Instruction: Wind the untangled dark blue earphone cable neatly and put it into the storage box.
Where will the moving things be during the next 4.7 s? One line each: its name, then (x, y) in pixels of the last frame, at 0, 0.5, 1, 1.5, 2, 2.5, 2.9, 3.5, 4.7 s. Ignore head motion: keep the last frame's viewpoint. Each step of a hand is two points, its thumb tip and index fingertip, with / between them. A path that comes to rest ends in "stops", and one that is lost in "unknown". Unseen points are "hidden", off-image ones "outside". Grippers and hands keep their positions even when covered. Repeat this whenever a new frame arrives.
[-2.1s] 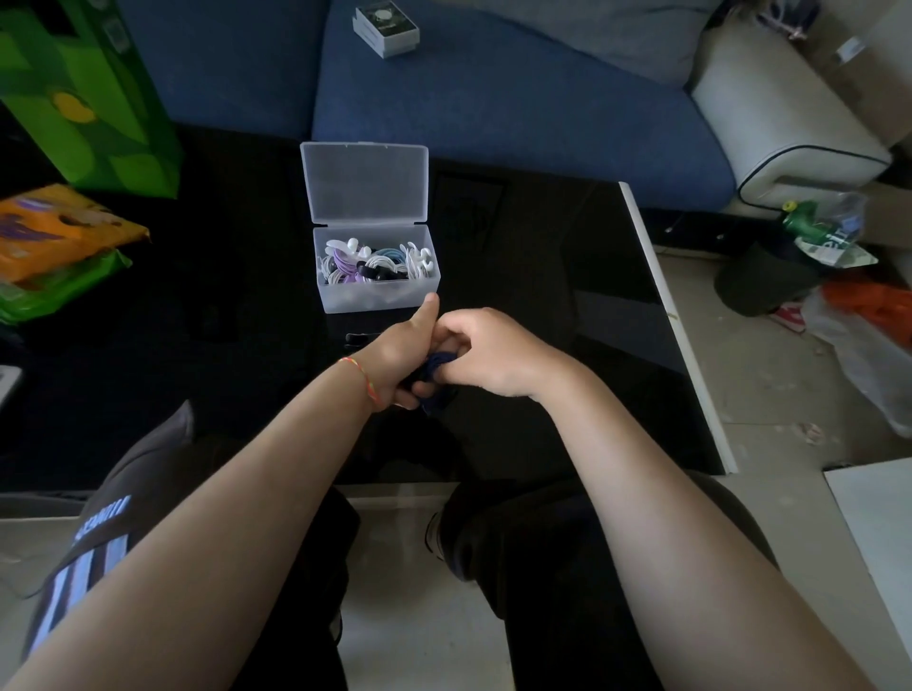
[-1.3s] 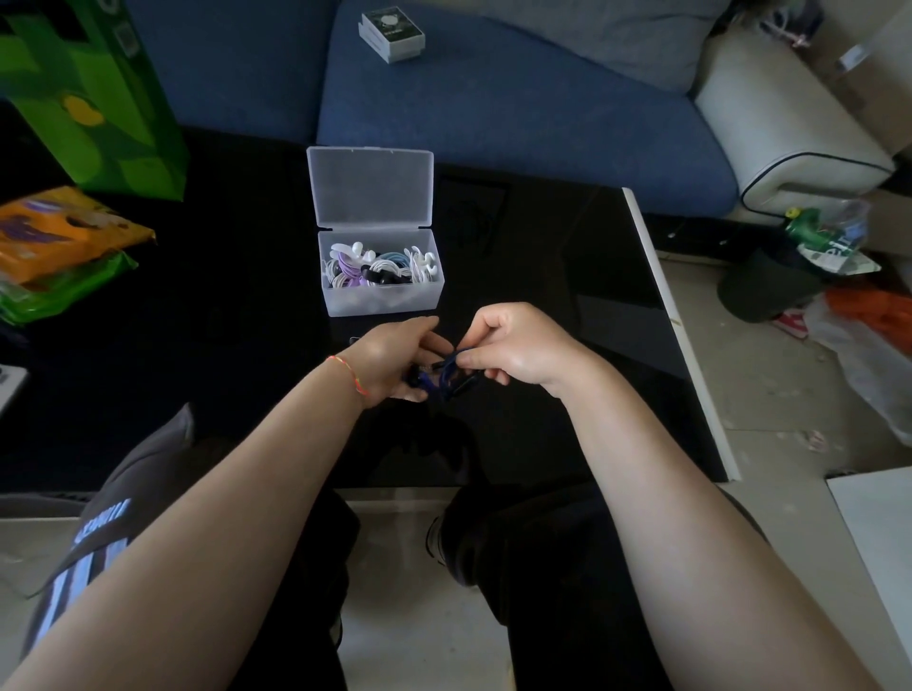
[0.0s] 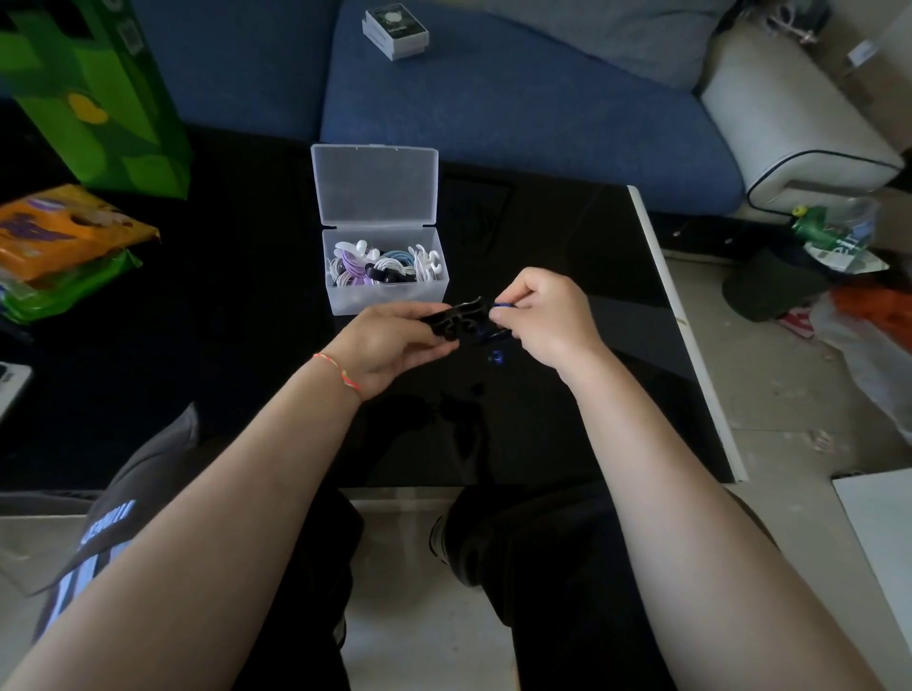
dark blue earphone cable: (494, 332) (487, 337) (445, 356) (437, 359) (466, 361) (488, 332) (489, 313) (483, 317) (459, 329)
black and white cable clip: (456, 318) (433, 302) (428, 304) (434, 307) (432, 307) (457, 321) (460, 316) (458, 318) (459, 309)
left hand: (439, 341)/(458, 316) (429, 305)/(426, 292) (423, 284)/(431, 273) (432, 301)/(440, 296) (435, 290)/(443, 293) (465, 326)/(453, 320) (473, 327)/(455, 321) (468, 332)/(457, 298) (464, 321)/(456, 301)
right hand: (496, 311)/(500, 309) (489, 319)/(492, 315) (448, 343)/(451, 333) (439, 344)/(441, 336) (468, 344)/(472, 338) (484, 309)/(486, 306) (484, 305)/(478, 304) (476, 309)/(474, 294) (522, 297)/(491, 286)

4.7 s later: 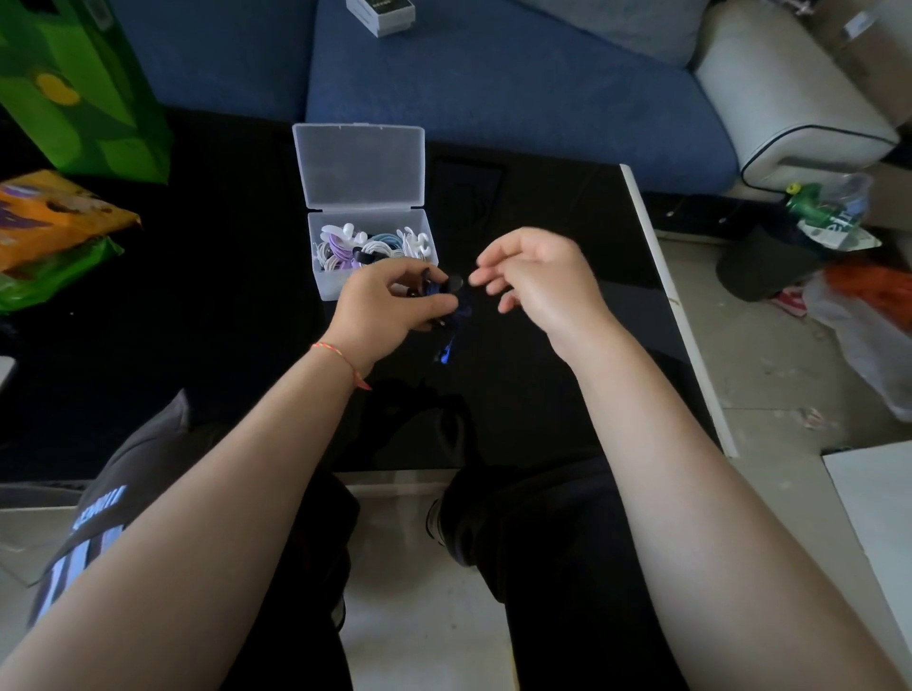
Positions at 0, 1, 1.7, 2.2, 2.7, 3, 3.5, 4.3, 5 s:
dark blue earphone cable: (447, 311) (455, 296) (455, 297) (467, 292) (464, 289) (458, 291) (457, 304) (459, 317) (460, 295)
black and white cable clip: (445, 289) (439, 288) (439, 296) (442, 297) (441, 302) (437, 304) (441, 309) (458, 315) (456, 285)
left hand: (452, 303)/(444, 283) (451, 301)/(457, 276) (445, 298)/(438, 286) (448, 294)/(445, 289) (455, 305)/(445, 260) (451, 307)/(459, 294) (446, 322)/(456, 310) (451, 323)/(457, 287) (450, 295)/(464, 276)
right hand: (510, 277)/(478, 266) (462, 301)/(461, 299) (455, 301)/(450, 309) (466, 288)/(476, 292) (484, 285)/(474, 269) (468, 286)/(465, 282) (469, 300)/(454, 294) (470, 297)/(456, 308) (478, 273)/(472, 267)

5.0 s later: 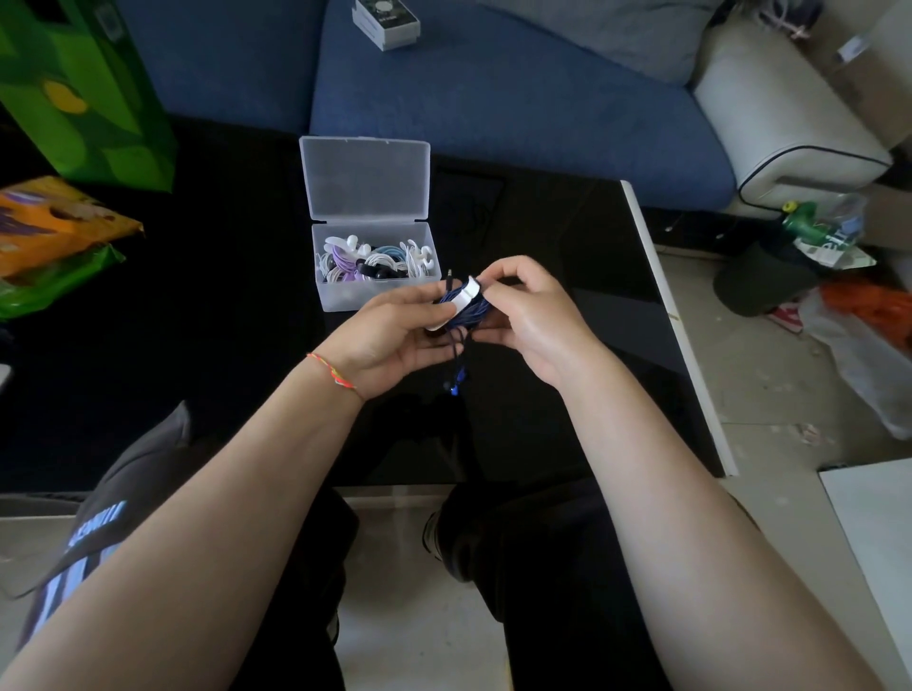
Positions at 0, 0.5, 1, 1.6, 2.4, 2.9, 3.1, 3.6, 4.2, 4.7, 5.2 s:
dark blue earphone cable: (465, 311) (461, 323) (464, 349) (458, 379) (466, 341) (462, 330) (454, 319) (415, 293) (440, 322) (447, 333) (449, 336)
black and white cable clip: (460, 301) (453, 319) (457, 345) (455, 378) (456, 336) (452, 321) (443, 314) (405, 285) (430, 301) (447, 313) (446, 311)
left hand: (454, 311)/(469, 291) (455, 323)/(470, 305) (454, 346)/(468, 325) (456, 376)/(451, 365) (458, 339)/(466, 316) (456, 324)/(460, 289) (449, 315)/(448, 286) (405, 272)/(397, 258) (433, 293)/(455, 286) (442, 306)/(469, 303) (455, 316)/(470, 322)
right hand: (482, 289)/(477, 283) (471, 301)/(453, 288) (466, 299)/(466, 310) (459, 342)/(452, 343) (483, 305)/(479, 312) (480, 308)/(471, 310) (486, 310)/(456, 295) (437, 350)/(434, 353) (475, 321)/(474, 301) (477, 316)/(469, 307) (472, 325)/(467, 311)

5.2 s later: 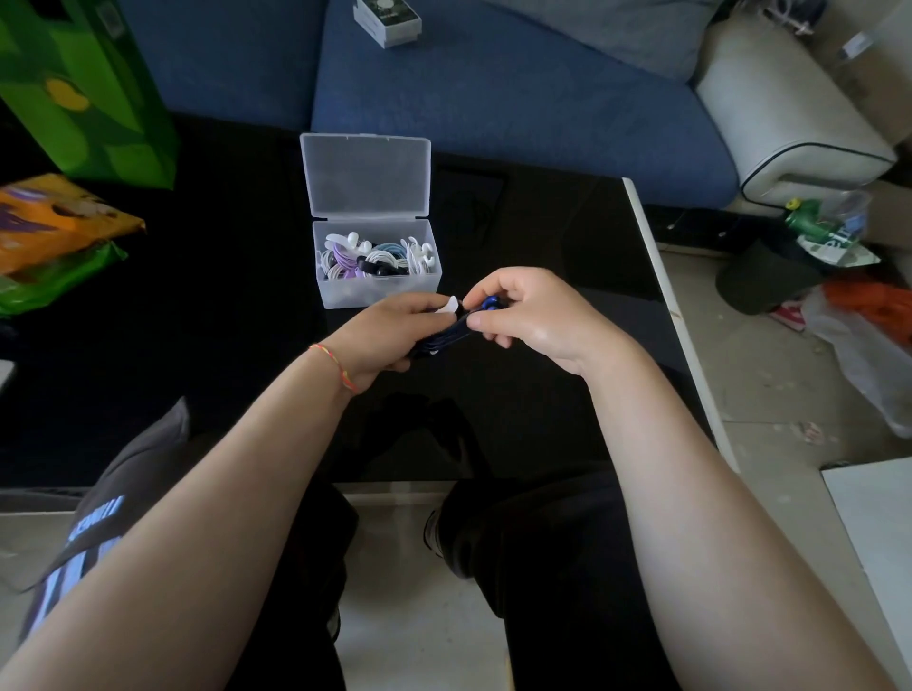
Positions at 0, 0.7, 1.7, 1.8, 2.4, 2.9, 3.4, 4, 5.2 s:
dark blue earphone cable: (449, 332) (455, 343) (466, 360) (465, 360) (435, 311) (447, 329) (453, 319) (453, 284) (406, 221)
black and white cable clip: (446, 308) (459, 325) (466, 348) (474, 346) (442, 286) (437, 335) (444, 323) (454, 286) (401, 220)
left hand: (455, 313)/(470, 318) (462, 343)/(477, 312) (485, 354)/(477, 342) (476, 346)/(471, 341) (441, 290)/(449, 300) (454, 299)/(462, 287) (449, 303)/(436, 285) (418, 292)/(420, 298) (336, 261)/(343, 248)
right hand: (472, 321)/(467, 307) (479, 330)/(465, 308) (439, 293)/(468, 331) (441, 282)/(471, 328) (482, 278)/(479, 286) (454, 304)/(454, 296) (470, 299)/(464, 298) (486, 286)/(478, 283) (436, 223)/(442, 212)

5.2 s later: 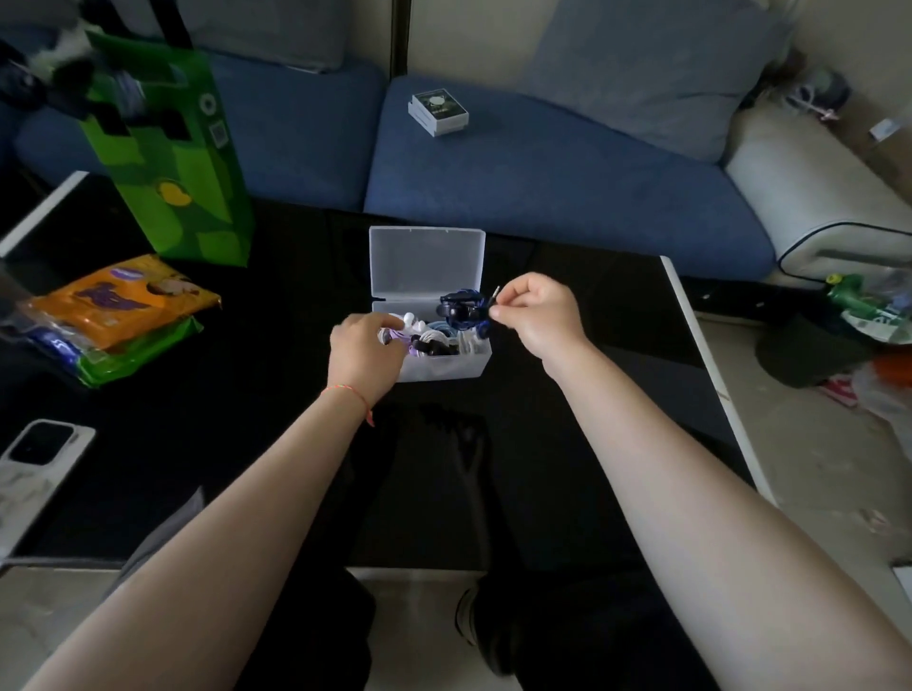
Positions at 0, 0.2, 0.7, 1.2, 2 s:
dark blue earphone cable: (465, 311) (447, 313) (475, 350) (469, 351) hidden
black and white cable clip: (460, 309) (444, 311) (473, 347) (468, 348) hidden
translucent plastic storage box with hinged lid: (430, 331) (430, 330) (470, 357) (467, 356) (466, 365)
left hand: (395, 343)/(401, 330) (395, 344)/(385, 311) (408, 369)/(426, 315) (417, 367)/(417, 307) (437, 367)/(445, 338)
right hand: (492, 313)/(499, 303) (472, 314)/(477, 303) (510, 340)/(490, 339) (489, 339)/(484, 345) (486, 369)/(490, 374)

